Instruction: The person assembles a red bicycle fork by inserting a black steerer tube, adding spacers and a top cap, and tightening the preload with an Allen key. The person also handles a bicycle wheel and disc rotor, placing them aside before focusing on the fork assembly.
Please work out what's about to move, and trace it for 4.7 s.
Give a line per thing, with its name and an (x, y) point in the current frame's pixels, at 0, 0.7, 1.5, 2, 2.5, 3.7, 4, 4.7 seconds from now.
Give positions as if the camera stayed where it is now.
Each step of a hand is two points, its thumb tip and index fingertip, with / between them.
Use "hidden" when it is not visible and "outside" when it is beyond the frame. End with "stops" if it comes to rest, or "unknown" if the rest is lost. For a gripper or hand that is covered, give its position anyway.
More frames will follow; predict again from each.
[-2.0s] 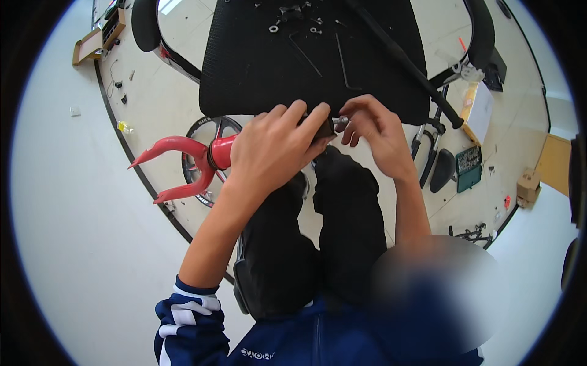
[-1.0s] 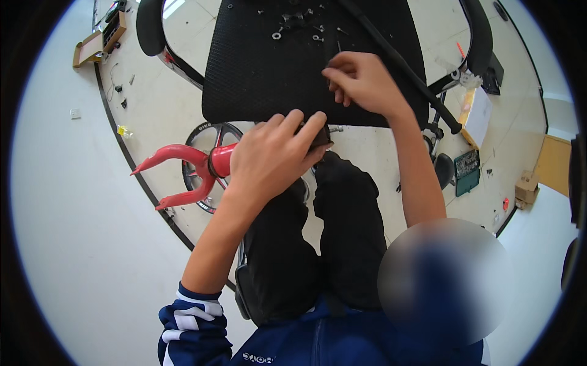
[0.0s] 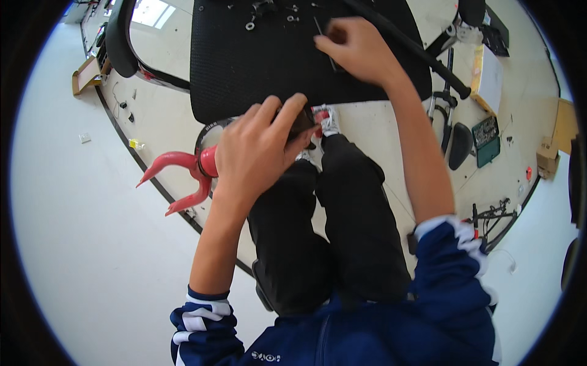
red bicycle fork with stem: (209, 161) (210, 163) (210, 162) (210, 163) (209, 166) (218, 160) (215, 160) (220, 154)
large black Allen key: (326, 46) (339, 72) (335, 103) (334, 105) (331, 109) (365, 102) (372, 98) (370, 100)
thin black Allen key: (322, 53) (281, 27) stops
left hand: (307, 128)/(300, 100) (309, 129)/(298, 100) (309, 131)/(299, 101) (308, 129)/(298, 100) (309, 131)/(294, 103) (331, 119)/(326, 112) (328, 115)/(320, 112) (336, 112)/(327, 104)
right hand: (315, 40)/(334, 48) (357, 90)/(348, 84) (352, 103)/(345, 95) (350, 105)/(342, 93) (351, 111)/(340, 100) (371, 111)/(362, 93) (411, 106)/(403, 81) (396, 66)/(390, 84)

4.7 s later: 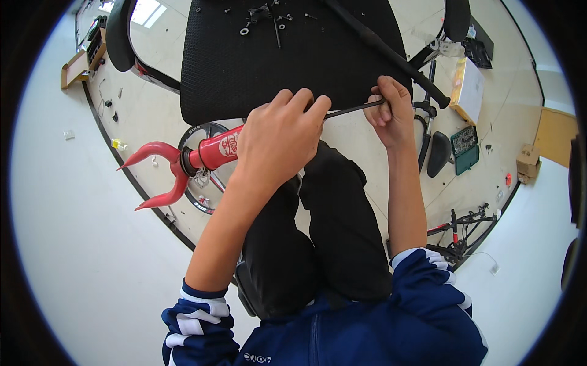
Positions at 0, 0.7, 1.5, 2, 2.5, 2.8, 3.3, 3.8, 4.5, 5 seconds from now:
red bicycle fork with stem: (211, 153) (220, 150) (193, 163) (204, 175) (241, 144) (240, 141) (238, 138) (242, 140) (230, 138) (229, 147)
large black Allen key: (358, 108) (365, 106) (374, 106) (370, 100) (374, 103) (376, 105) (370, 99) (363, 104) (355, 106) (363, 106)
left hand: (325, 118)/(317, 110) (338, 118)/(324, 117) (349, 117)/(335, 114) (340, 109)/(332, 103) (340, 116)/(334, 110) (348, 110)/(337, 106) (349, 112)/(346, 101) (350, 114)/(340, 95) (231, 155)/(204, 159) (215, 142)/(216, 150)
right hand: (383, 78)/(376, 94) (391, 105)/(370, 75) (215, 165)/(206, 164) (229, 175)/(218, 167) (302, 92)/(291, 73) (369, 111)/(367, 99) (366, 108)/(366, 100) (367, 108)/(362, 98) (357, 109)/(354, 101) (363, 110)/(366, 104)

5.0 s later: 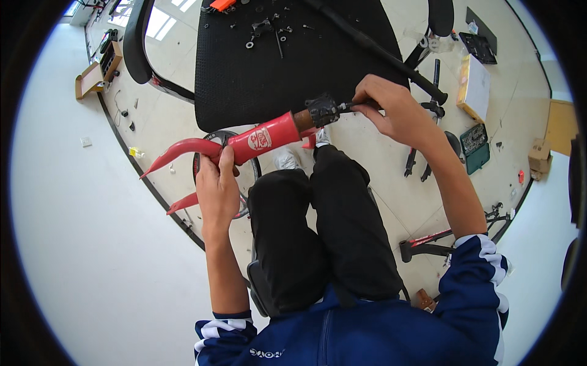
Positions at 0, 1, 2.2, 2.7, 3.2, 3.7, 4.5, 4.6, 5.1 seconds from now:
red bicycle fork with stem: (238, 148) (233, 150) (226, 153) (219, 156) (219, 158) (221, 159) (225, 156) stops
large black Allen key: (360, 104) (346, 109) (334, 111) (324, 114) (321, 113) (358, 103) (331, 111) (327, 108) (337, 107)
silver stem bolt: (344, 107) (336, 109) (325, 113) (315, 116) (313, 116) (317, 118) (323, 113) hidden hidden
left hand: (226, 143)/(227, 152) (216, 147)/(221, 155) (209, 150)/(216, 156) (202, 154)/(210, 161) (201, 155)/(209, 162) (203, 157)/(211, 162) (207, 154)/(214, 159) stops
right hand: (360, 108)/(362, 102) (351, 112)/(354, 104) (346, 114)/(347, 105) (342, 115)/(332, 108) (336, 116)/(329, 108) (337, 120)/(334, 112) (342, 113)/(338, 105) (339, 111)/(335, 103) (337, 117)/(337, 111)

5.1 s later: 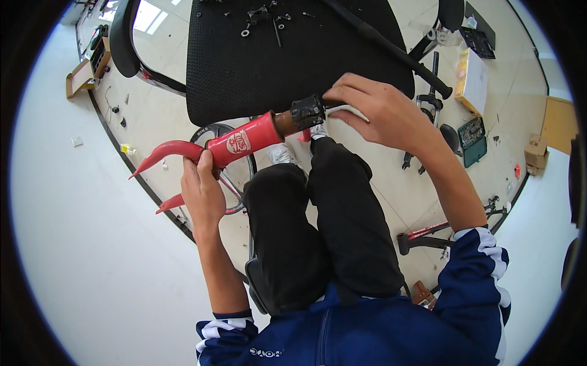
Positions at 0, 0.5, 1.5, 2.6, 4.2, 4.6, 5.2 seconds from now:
red bicycle fork with stem: (219, 151) (217, 151) (220, 155) (235, 148) (259, 132) (257, 133) (247, 138)
black handlebar: (367, 31) (367, 31) (367, 31) (367, 31) (354, 106) (355, 95) (355, 101)
large black Allen key: (341, 102) (335, 104) (330, 109) (357, 134) hidden hidden hidden
left hand: (201, 152)/(207, 156) (199, 153)/(207, 159) (201, 151)/(208, 158) (209, 158)/(215, 149) (346, 113)/(322, 99) (339, 110)/(322, 100) (337, 132)/(348, 58)
right hand: (341, 113)/(341, 106) (342, 111)/(336, 101) (342, 111)/(339, 103) (314, 119)/(307, 96) (369, 127)/(379, 95) (359, 117)/(372, 82) (344, 118)/(354, 65)

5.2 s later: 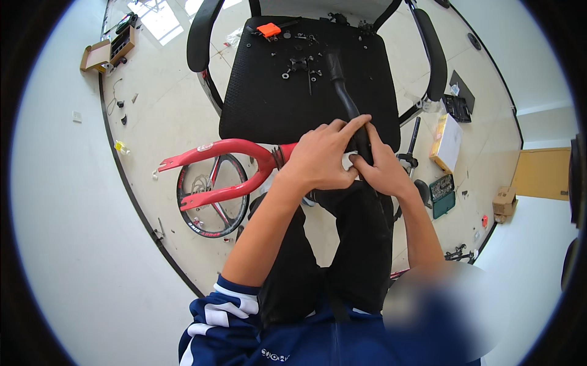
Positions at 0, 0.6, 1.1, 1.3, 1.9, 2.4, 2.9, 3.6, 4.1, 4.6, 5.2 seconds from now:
black handlebar: (363, 145) (367, 145) (364, 146) (368, 148) (365, 151) (365, 154) (363, 154) (354, 149) (355, 155) (354, 155) (353, 149)
large black Allen key: hidden (374, 99) (371, 96) (370, 95) (364, 89) stops
black stem faceplate: (299, 65) (299, 65) (304, 57) (356, 69) (369, 141) (362, 143) (361, 148) (354, 144) stops
small faceplate bolt: hidden hidden hidden hidden hidden hidden hidden (346, 69) (364, 125) (360, 132) (364, 133)
left hand: (348, 164)/(366, 114) (376, 156)/(368, 130) (373, 157)/(364, 127) (376, 157)/(367, 123) (375, 161)/(351, 116) (375, 160)/(352, 117) (372, 155)/(364, 129) (362, 157)/(356, 131) stops
right hand: (353, 156)/(364, 120) (352, 71)/(352, 60) (307, 65)/(305, 51) (364, 87)/(356, 64) (372, 152)/(366, 130) (356, 139)/(379, 147) (360, 136)/(360, 143) (351, 73)/(349, 70) (369, 133)/(365, 124) (363, 133)/(365, 131) (319, 76)/(320, 71)

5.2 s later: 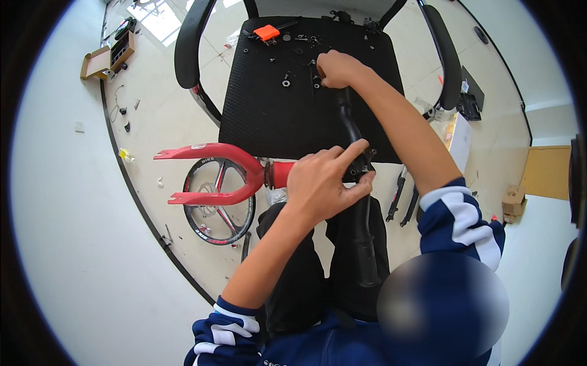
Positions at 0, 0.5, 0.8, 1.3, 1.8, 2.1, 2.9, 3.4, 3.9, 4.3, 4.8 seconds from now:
thin black Allen key: (312, 84) (312, 84) (312, 84) (312, 84) (312, 84) (312, 84) (314, 84) (362, 90) (395, 116) (387, 120) (389, 124)
small faceplate bolt: (373, 152) (375, 151) (373, 146) (368, 146) (374, 146) (368, 145) (373, 145) (368, 143) (365, 141) (363, 141) hidden
small faceplate bolt: hidden (380, 124) (377, 162) (369, 164) (375, 164) (371, 164) (376, 166) (373, 164) (369, 163) (369, 162) (374, 163)
left hand: (370, 175)/(362, 147) (370, 175)/(362, 146) (365, 169)/(360, 142) (361, 166)/(357, 138) (361, 162)/(361, 137) (356, 164)/(356, 137) (359, 166)/(360, 138) (354, 166)/(353, 139) (350, 162)/(352, 136) (351, 161)/(352, 136) (356, 165)/(354, 138)
right hand: (325, 80)/(325, 75) (389, 125)/(384, 117) (388, 167)/(381, 159) (377, 168)/(372, 160) (377, 167)/(385, 165) (385, 115)/(391, 131) (310, 88)/(321, 78) (358, 86)/(355, 87) (380, 124)/(377, 123) (371, 136)/(368, 130) (367, 140)/(376, 138)

